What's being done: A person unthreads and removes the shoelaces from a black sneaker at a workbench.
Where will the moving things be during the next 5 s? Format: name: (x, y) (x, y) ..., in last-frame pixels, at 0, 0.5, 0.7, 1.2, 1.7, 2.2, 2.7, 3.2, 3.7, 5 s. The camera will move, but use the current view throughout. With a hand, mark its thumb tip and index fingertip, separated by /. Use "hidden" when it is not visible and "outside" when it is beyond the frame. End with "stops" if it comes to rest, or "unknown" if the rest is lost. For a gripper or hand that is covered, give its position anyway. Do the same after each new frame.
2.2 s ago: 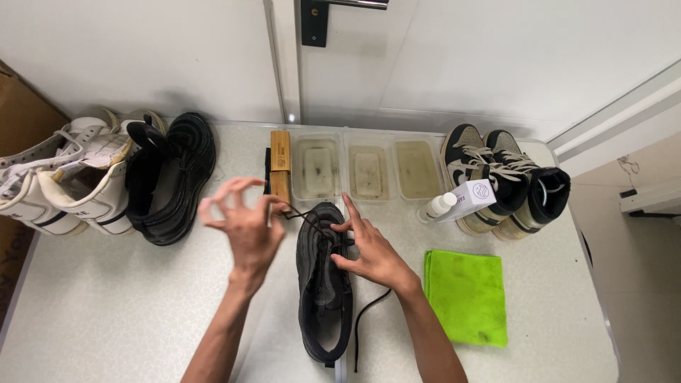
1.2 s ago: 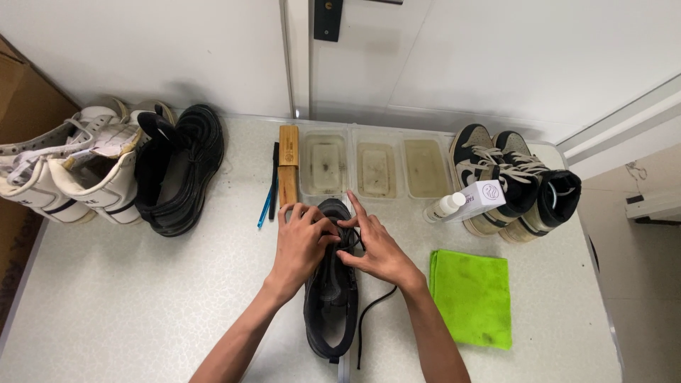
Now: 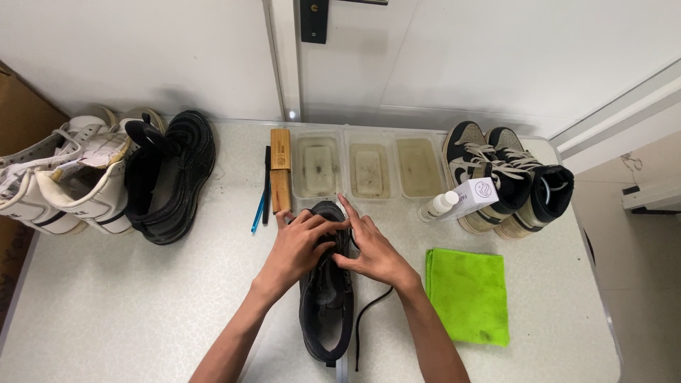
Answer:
black shoelace: (343, 240) (332, 230) (318, 226) (334, 237) (332, 235) (322, 221) (257, 246) (259, 247) (263, 252) (260, 246)
left hand: (333, 245)/(335, 233) (302, 216)/(309, 201) (285, 208)/(293, 202) (327, 238)/(328, 233) (326, 228)/(317, 229) (302, 211)/(293, 214) (325, 257)/(323, 202) (327, 257)/(307, 200) (327, 260)/(319, 213) (341, 232)/(333, 231)
right hand: (333, 261)/(340, 195) (335, 260)/(340, 198) (335, 264)/(339, 199) (336, 262)/(336, 200) (334, 263)/(333, 207) (337, 260)/(330, 215) (328, 238)/(327, 232) (332, 237)/(335, 235) (335, 231)/(337, 234) (345, 220)/(340, 222)

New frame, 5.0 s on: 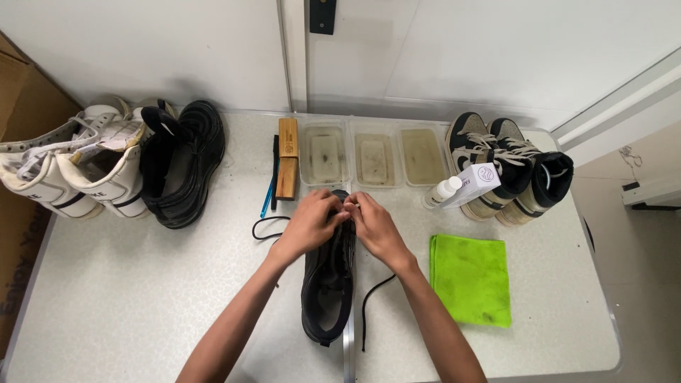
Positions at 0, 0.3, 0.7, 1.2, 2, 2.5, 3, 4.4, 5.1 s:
black shoelace: (270, 228) (269, 227) (272, 228) (271, 229) (269, 229) (269, 228) (361, 211) (378, 224) (384, 216)
left hand: (348, 215)/(340, 215) (349, 210)/(339, 221) (344, 200)/(332, 227) (340, 201)/(337, 221) (332, 236)/(329, 205) (327, 240)/(322, 210) (328, 244)/(322, 215) (324, 240)/(321, 218) (321, 238)/(322, 220)
right hand: (352, 203)/(346, 205) (331, 229)/(337, 205) (333, 223)/(330, 221) (325, 227)/(323, 216) (360, 209)/(347, 197) (333, 212)/(338, 215) (376, 200)/(381, 181) (446, 180)/(443, 181) (330, 221)/(333, 223)

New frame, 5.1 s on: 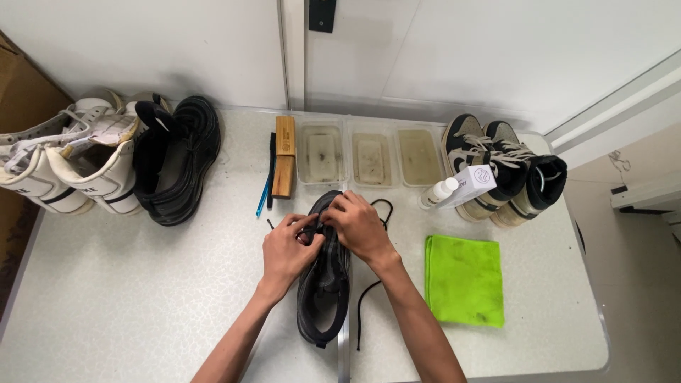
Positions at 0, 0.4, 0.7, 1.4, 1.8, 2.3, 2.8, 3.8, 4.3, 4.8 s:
black shoelace: (381, 215) (368, 228) (370, 223) (394, 208) (353, 217) (354, 216) (353, 212) (317, 232) (344, 224) (340, 225)
left hand: (317, 237)/(318, 218) (318, 239)/(318, 219) (317, 238)/(317, 218) (318, 238)/(318, 218) (322, 237)/(318, 205) (337, 221)/(336, 218) (336, 214)/(335, 214) (265, 226)/(285, 205) (331, 225)/(326, 221) (326, 218)/(319, 217)
right hand: (326, 219)/(329, 221) (372, 191)/(376, 192) (433, 176)/(431, 176) (331, 214)/(328, 216) (359, 198)/(354, 193) (358, 207)/(344, 205) (333, 231)/(341, 212) (334, 237)/(336, 213) stops

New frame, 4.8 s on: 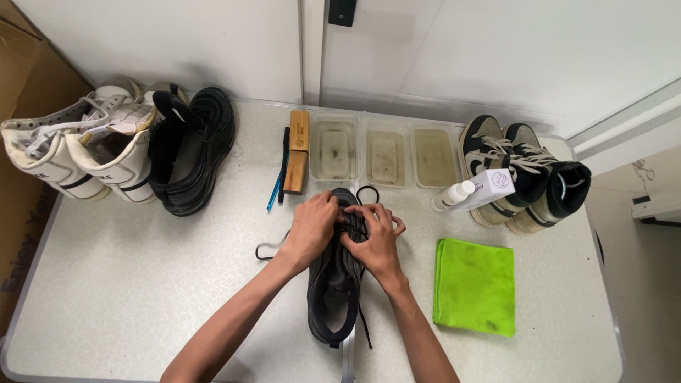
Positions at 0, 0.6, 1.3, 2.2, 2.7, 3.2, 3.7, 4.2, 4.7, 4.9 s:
black shoelace: (351, 223) (343, 221) (311, 209) (274, 218) (274, 216) (271, 211) (316, 214) (278, 223) stops
left hand: (338, 216)/(331, 214) (329, 205)/(320, 206) (232, 158)/(230, 165) (337, 223)/(334, 218) (340, 218)/(329, 211) (333, 205)/(319, 200) (280, 166)/(276, 170) (340, 219)/(344, 210) (334, 224)/(334, 221) (332, 218)/(332, 217)

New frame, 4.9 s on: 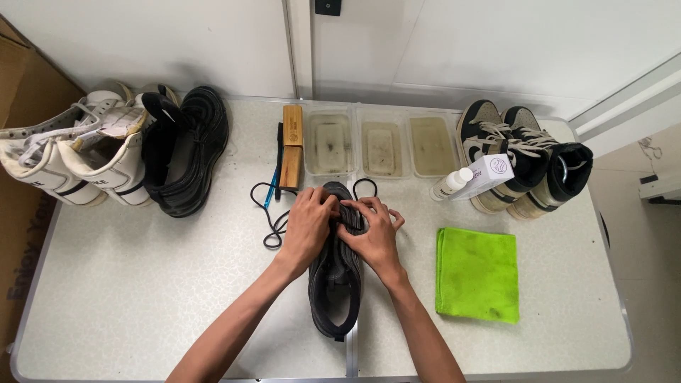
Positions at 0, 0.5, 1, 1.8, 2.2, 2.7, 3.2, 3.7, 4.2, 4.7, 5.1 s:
black shoelace: (273, 219) (272, 219) (269, 217) (268, 216) (268, 215) (268, 216) (344, 223) stops
left hand: (329, 212)/(329, 212) (328, 204)/(329, 207) (312, 191)/(319, 195) (319, 188)/(318, 192) (324, 188)/(320, 191) (315, 185)/(315, 191) (323, 179)/(321, 184) (311, 188)/(316, 185) (328, 211)/(332, 204) (331, 203)/(328, 206) (336, 214)/(331, 209)
right hand: (341, 227)/(343, 203) (340, 227)/(343, 201) (338, 229)/(342, 201) (340, 233)/(339, 202) (343, 227)/(340, 203) (341, 224)/(338, 214) (339, 223)/(353, 234) stops

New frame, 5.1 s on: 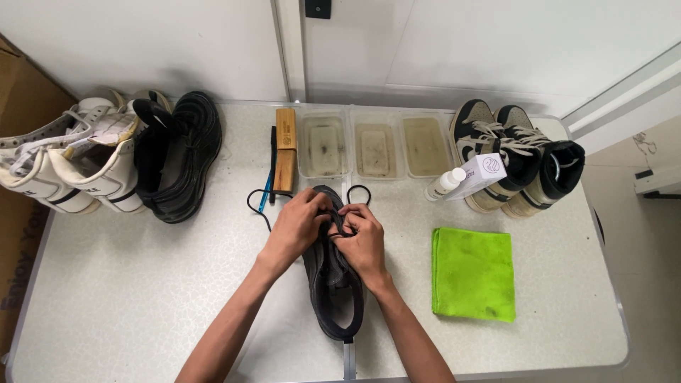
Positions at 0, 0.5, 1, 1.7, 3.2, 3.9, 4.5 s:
left hand: (330, 217)/(325, 212) (322, 217)/(324, 216) (308, 209)/(313, 207) (277, 216)/(285, 209) (343, 198)/(343, 192) (331, 183)/(329, 175) (337, 183)/(334, 174)
right hand: (333, 227)/(352, 238) (332, 229)/(351, 239) (335, 228)/(354, 238) (372, 202)/(384, 213) (391, 205)/(391, 187) (326, 190)/(326, 167) (336, 196)/(334, 170)

